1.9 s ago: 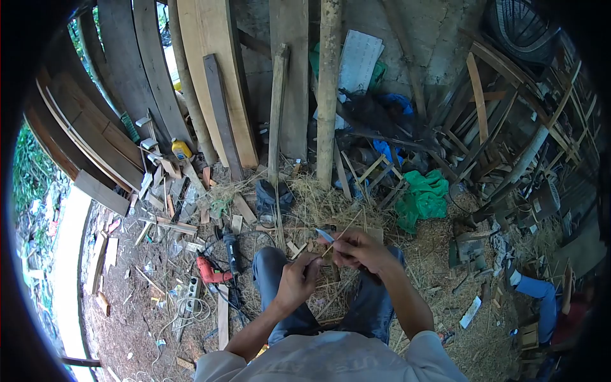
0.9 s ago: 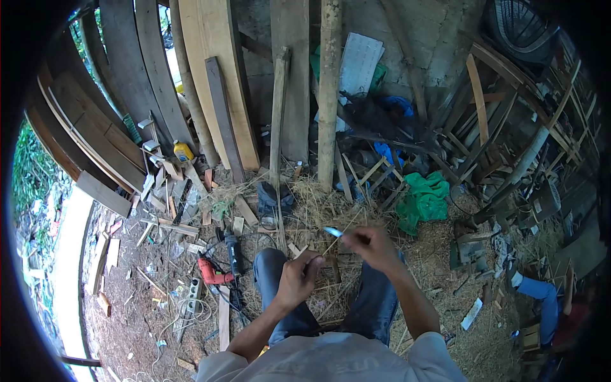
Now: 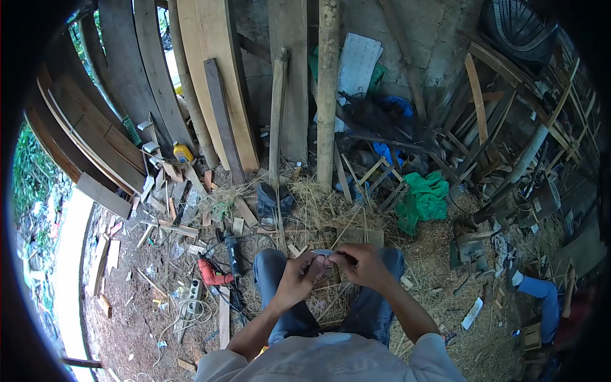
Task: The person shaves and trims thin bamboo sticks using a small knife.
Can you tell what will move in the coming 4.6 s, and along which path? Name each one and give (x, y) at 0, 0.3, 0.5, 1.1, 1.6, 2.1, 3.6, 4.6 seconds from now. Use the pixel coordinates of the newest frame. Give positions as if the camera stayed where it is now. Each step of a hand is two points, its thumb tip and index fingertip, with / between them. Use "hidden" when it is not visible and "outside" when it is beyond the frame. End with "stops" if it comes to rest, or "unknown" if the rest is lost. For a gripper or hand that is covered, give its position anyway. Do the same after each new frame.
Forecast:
small knife: (333, 254) (334, 244) (341, 229) (338, 243) (358, 224) (363, 216) (331, 250) (346, 229)
right hand: (334, 257)/(336, 255) (335, 248)/(338, 243) (339, 238)/(342, 235) (340, 246)/(343, 243) (355, 227)/(356, 226) (355, 228)/(355, 229) (330, 257)/(336, 253) (344, 230)/(350, 230)

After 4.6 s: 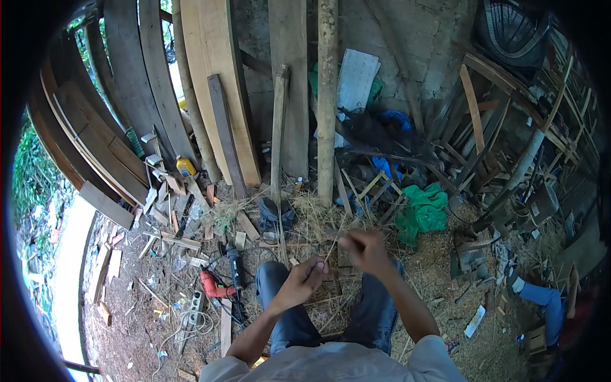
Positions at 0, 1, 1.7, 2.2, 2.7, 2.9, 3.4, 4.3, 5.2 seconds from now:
small knife: (346, 240) (352, 236) (330, 262) (341, 247) (368, 222) (348, 236) (352, 226) (337, 244) (344, 239)
left hand: (320, 264)/(324, 270) (322, 266)/(325, 272) (319, 267)/(321, 274) (319, 270)/(322, 275) (313, 268)/(317, 266) (317, 267)/(319, 262) (315, 271)/(317, 267) (316, 266)/(317, 261) (318, 265)/(320, 260)
right hand: (343, 240)/(349, 241) (343, 247)/(346, 247) (333, 261)/(337, 259) (344, 244)/(347, 244) (364, 224)/(368, 231) (348, 237)/(352, 239) (352, 229)/(357, 234) (339, 247)/(344, 247) (345, 241)/(348, 243)

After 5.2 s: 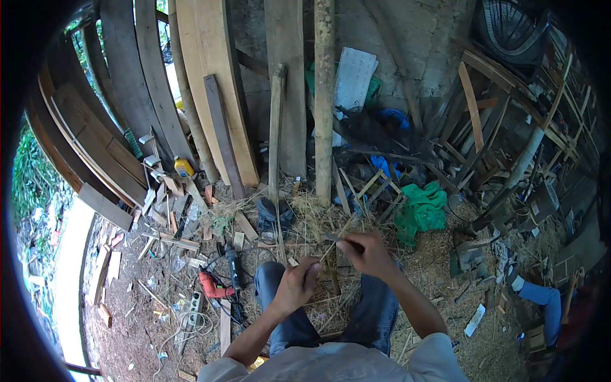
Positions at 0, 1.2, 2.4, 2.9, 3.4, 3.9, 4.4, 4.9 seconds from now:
small knife: (341, 241) (366, 234) (340, 231) (331, 244) (326, 249) (328, 244) (374, 217) (342, 242)
thin bamboo stick: (333, 244) (334, 242) (325, 242) (331, 239) (330, 239) (329, 241) (315, 225) (312, 239)
left hand: (315, 267)/(317, 262) (312, 269)/(314, 268) (312, 263)/(320, 267) (316, 265)/(321, 267) (314, 265)/(314, 259) (309, 266)/(310, 262) (308, 255)/(307, 254) (310, 235)/(310, 237)
right hand: (341, 243)/(345, 244) (361, 229)/(355, 218) (342, 234)/(336, 227) (332, 247)/(327, 240) (330, 252)/(325, 246) (332, 248)/(327, 243) (367, 213)/(361, 214) (333, 247)/(333, 245)

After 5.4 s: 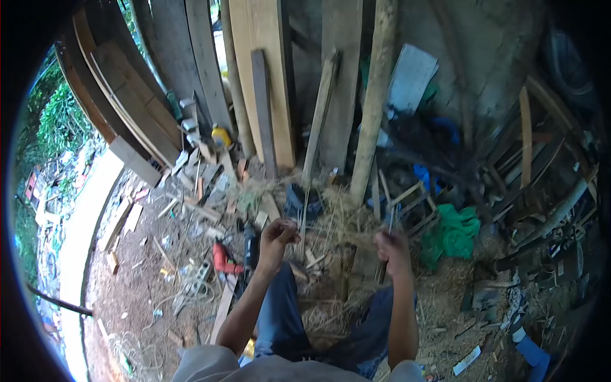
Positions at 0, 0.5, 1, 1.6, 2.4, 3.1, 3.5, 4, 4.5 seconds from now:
small knife: (390, 239) (401, 234) (393, 225) (361, 257) (331, 300) (331, 297) (341, 302) (400, 276) (317, 305)
thin bamboo stick: hidden (373, 230) (354, 190) (322, 216) (352, 283) (340, 285) (349, 297) (343, 305) (359, 280)
left hand: (293, 222)/(295, 224) (349, 239)/(348, 239) (337, 210)/(338, 213) (317, 237)/(321, 240) (319, 310)/(321, 306) (303, 314)/(306, 310) (318, 321)/(321, 319) (308, 322)/(310, 321) (315, 310)/(319, 308)
right hand: (377, 237)/(374, 238) (397, 226)/(393, 225) (392, 226)/(387, 223) (360, 258)/(358, 254) (337, 302)/(332, 297) (330, 298)/(325, 295) (344, 303)/(339, 304) (404, 279)/(397, 280) (319, 309)/(314, 300)

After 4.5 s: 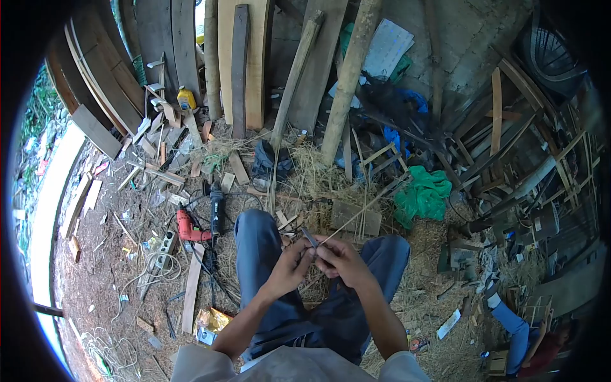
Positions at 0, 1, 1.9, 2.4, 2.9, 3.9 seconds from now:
small knife: (316, 244) (359, 239) (342, 253) (345, 248) (334, 254) (384, 223)
thin bamboo stick: (361, 211) (336, 213) (354, 234) stops
left hand: (313, 252)/(317, 251) (302, 251)/(307, 255) (327, 268)/(330, 270) (319, 270)/(322, 265) stops
right hand: (321, 248)/(311, 240) (361, 241)/(352, 245) (343, 258)/(345, 248) (348, 253)/(347, 245) (342, 255)/(340, 250) (381, 221)/(379, 221)

